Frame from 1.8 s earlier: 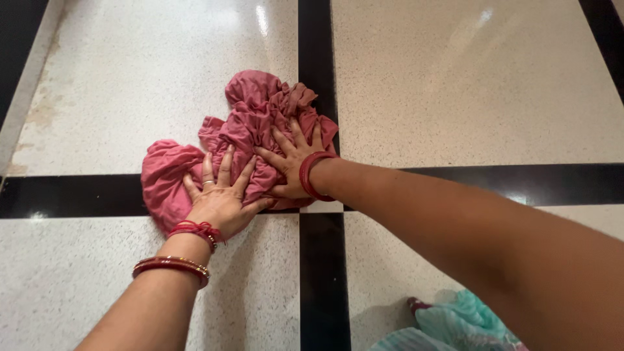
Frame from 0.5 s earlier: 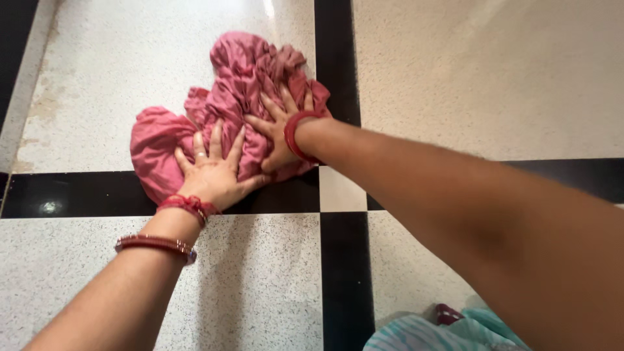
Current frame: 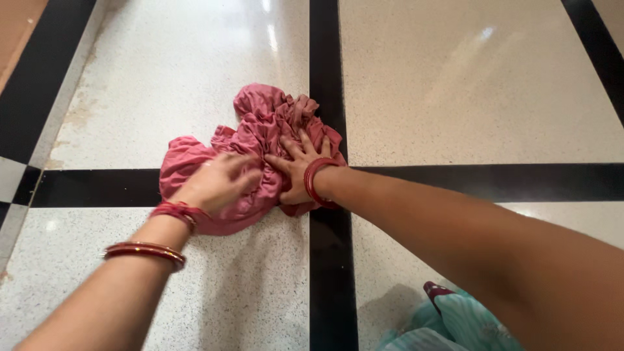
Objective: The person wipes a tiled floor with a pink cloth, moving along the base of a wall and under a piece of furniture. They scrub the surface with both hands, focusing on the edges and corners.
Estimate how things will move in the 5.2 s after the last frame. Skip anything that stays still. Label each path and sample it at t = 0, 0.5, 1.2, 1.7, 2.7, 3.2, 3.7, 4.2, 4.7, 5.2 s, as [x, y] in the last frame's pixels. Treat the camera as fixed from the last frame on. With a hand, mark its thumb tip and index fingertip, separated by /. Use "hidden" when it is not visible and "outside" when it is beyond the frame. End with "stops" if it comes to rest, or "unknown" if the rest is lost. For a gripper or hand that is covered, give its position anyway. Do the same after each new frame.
pink cloth: [255, 158] [257, 172] [227, 166] [174, 240] [264, 158] [350, 119] [394, 123] [387, 138] [354, 150] [316, 184]
left hand: [262, 176]/[256, 159] [185, 170]/[185, 163] [146, 152]/[143, 153] [129, 157]/[130, 160] [199, 160]/[194, 163] [278, 142]/[270, 141] [304, 123]/[291, 124] [307, 120]/[292, 123] [309, 126]/[296, 128] [285, 121]/[288, 100]
right hand: [283, 204]/[267, 157] [215, 170]/[256, 126] [163, 182]/[204, 124] [136, 326]/[120, 246] [247, 195]/[238, 144] [329, 148]/[334, 101] [373, 144]/[385, 102] [353, 167]/[377, 115] [326, 198]/[333, 132] [312, 240]/[285, 179]

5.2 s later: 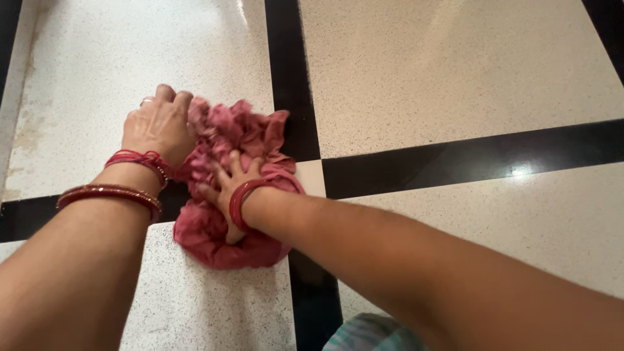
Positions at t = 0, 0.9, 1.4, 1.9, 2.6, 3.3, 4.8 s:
pink cloth: [234, 185] [247, 172] [291, 136] [324, 112] [276, 117] [199, 186] [304, 134]
left hand: [183, 123]/[186, 99] [201, 123]/[206, 112] [195, 136]/[195, 115] [172, 145]/[165, 139] [176, 145]/[165, 137] [159, 142]/[162, 130] [163, 147]/[171, 142]
right hand: [235, 245]/[200, 185] [251, 217]/[226, 162] [288, 178]/[276, 122] [303, 147]/[314, 92] [239, 161]/[254, 98] [179, 244]/[160, 182] [299, 173]/[293, 118]

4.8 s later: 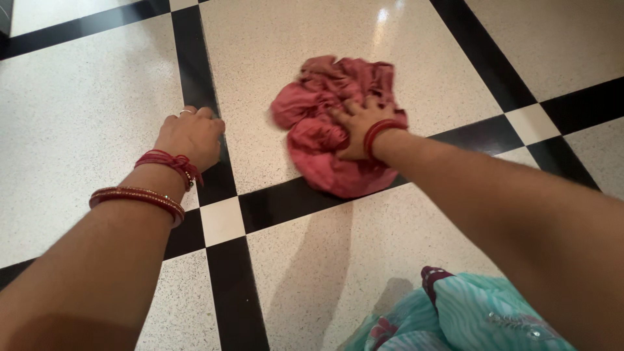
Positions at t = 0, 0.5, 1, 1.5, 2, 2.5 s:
pink cloth: [341, 125] [373, 89] [318, 119] [267, 204] [269, 184] [326, 117]
left hand: [210, 140]/[216, 135] [206, 139]/[216, 139] [214, 138]/[220, 133] [247, 140]/[251, 135] [274, 127]/[274, 119] [262, 118]/[272, 91]
right hand: [337, 163]/[329, 109] [350, 121]/[362, 67] [297, 168]/[290, 111] [270, 261]/[228, 228] [271, 217]/[252, 169] [325, 155]/[305, 104]

